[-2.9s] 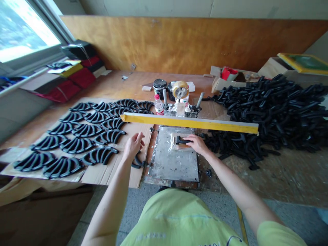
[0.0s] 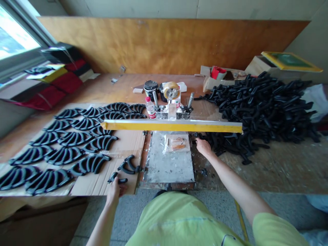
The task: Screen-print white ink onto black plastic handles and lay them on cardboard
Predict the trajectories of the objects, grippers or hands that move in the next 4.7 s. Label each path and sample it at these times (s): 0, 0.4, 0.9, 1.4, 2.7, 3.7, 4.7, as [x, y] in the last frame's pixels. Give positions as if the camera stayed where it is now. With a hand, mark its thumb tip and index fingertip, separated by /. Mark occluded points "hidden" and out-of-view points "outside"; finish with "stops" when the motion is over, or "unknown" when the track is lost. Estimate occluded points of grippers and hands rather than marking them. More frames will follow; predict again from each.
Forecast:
yellow-edged screen printing frame: [172, 126] [172, 126] [179, 123] [172, 156] [177, 141] [185, 120] [177, 148]
small wooden squeegee: [172, 111] [172, 111] [172, 111] [172, 123] [167, 115] stops
black plastic handle: hidden [203, 139] [174, 143] hidden hidden [116, 178] [113, 179]
left hand: [119, 176]/[125, 183] [120, 168]/[122, 175] [132, 120]/[144, 120] [150, 155]/[147, 148] [136, 134]/[143, 132] [118, 178]/[124, 185] [135, 139]/[145, 139]
right hand: [197, 142]/[196, 142] [201, 142]/[202, 138] [178, 145]/[173, 142] [176, 125]/[174, 117] [193, 115]/[192, 112] [205, 144]/[200, 144] [193, 135]/[190, 132]

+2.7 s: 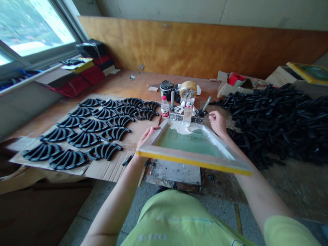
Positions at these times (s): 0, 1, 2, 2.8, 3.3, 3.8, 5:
yellow-edged screen printing frame: [188, 141] [197, 123] [185, 150] [182, 156] [182, 156] [198, 125] [177, 119]
small wooden squeegee: [188, 116] [188, 116] [188, 116] [184, 141] [184, 124] [186, 111] [186, 111]
black plastic handle: hidden [209, 144] hidden hidden hidden [185, 143] [117, 181]
left hand: [154, 129]/[159, 128] [128, 169]/[132, 176] [153, 134]/[160, 135] [160, 151]/[160, 147] [158, 146]/[159, 142] [154, 116]/[160, 116] [115, 179]/[123, 181]
right hand: [207, 119]/[206, 116] [214, 149]/[209, 149] [204, 138]/[201, 135] [185, 143]/[184, 144] [183, 126]/[181, 116] [191, 144]/[190, 141] [140, 158]/[139, 156]

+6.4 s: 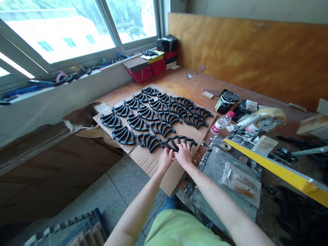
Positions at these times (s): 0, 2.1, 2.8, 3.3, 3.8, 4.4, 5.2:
yellow-edged screen printing frame: [282, 168] [282, 168] [282, 168] [282, 168] [288, 224] [238, 202] [246, 208]
small wooden squeegee: [264, 146] [264, 146] [264, 146] [264, 146] [264, 146] [260, 174] [268, 197]
black plastic handle: hidden outside [271, 194] [240, 182] hidden hidden hidden
right hand: [176, 152]/[177, 147] outside [273, 199]/[271, 192] [248, 188]/[244, 178] [291, 197]/[284, 191] [255, 171]/[254, 168] [247, 187]/[243, 183]

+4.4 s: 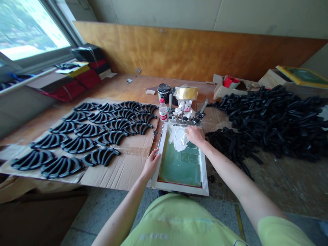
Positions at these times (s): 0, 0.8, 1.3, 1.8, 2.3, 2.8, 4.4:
yellow-edged screen printing frame: [181, 159] [181, 158] [198, 125] [196, 127] [196, 127] [189, 149] [196, 133]
small wooden squeegee: [189, 133] [184, 143] [188, 115] stops
black plastic handle: hidden hidden [185, 145] [154, 154] [148, 163] stops
black plastic handle: hidden hidden hidden hidden [191, 145] hidden [134, 165]
left hand: [160, 154]/[160, 150] [161, 153]/[159, 149] [153, 120]/[159, 119] [153, 154]/[154, 163] unknown
right hand: [187, 132]/[187, 131] [183, 145]/[180, 144] [199, 137]/[198, 135] [204, 151]/[197, 152] [195, 148]/[191, 145] [205, 139]/[202, 140] [203, 134]/[202, 131]

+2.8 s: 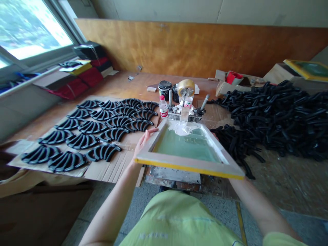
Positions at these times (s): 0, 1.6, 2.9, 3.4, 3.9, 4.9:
yellow-edged screen printing frame: [186, 145] [193, 128] [192, 121] [181, 154] [180, 155] [195, 120]
small wooden squeegee: [184, 115] [184, 115] [184, 115] [184, 115] [182, 142] [187, 111]
black plastic handle: hidden hidden [183, 142] hidden hidden [131, 166]
left hand: [149, 132]/[157, 131] [149, 117]/[157, 117] [148, 117]/[153, 119] [157, 145]/[159, 142] [160, 151]/[160, 147] [148, 116]/[159, 118]
right hand: [205, 136]/[201, 137] [203, 131]/[203, 128] [187, 145]/[181, 142] [203, 129]/[200, 123] [186, 144]/[183, 146] [196, 138]/[196, 134]

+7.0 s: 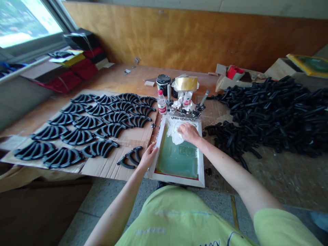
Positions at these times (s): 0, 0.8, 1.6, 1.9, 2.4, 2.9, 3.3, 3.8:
yellow-edged screen printing frame: [179, 151] [181, 151] [190, 118] [190, 118] [190, 118] [185, 142] [178, 151] [178, 150]
small wooden squeegee: [181, 131] [184, 114] [191, 107] [191, 107] [191, 107] [191, 107] [183, 125] [179, 137]
black plastic handle: hidden hidden [146, 159] [120, 172] [122, 165] stops
black plastic handle: hidden hidden hidden [220, 141] [181, 139] hidden hidden hidden
left hand: [158, 148]/[157, 143] [153, 140]/[155, 137] [141, 158]/[148, 161] [120, 170]/[126, 173] [136, 139]/[136, 144] [146, 128]/[156, 130] [158, 148]/[157, 142] [157, 148]/[157, 143]
right hand: [181, 133]/[180, 133] [187, 116]/[187, 107] [190, 145]/[188, 145] [216, 146]/[219, 143] [187, 141]/[182, 138] unknown

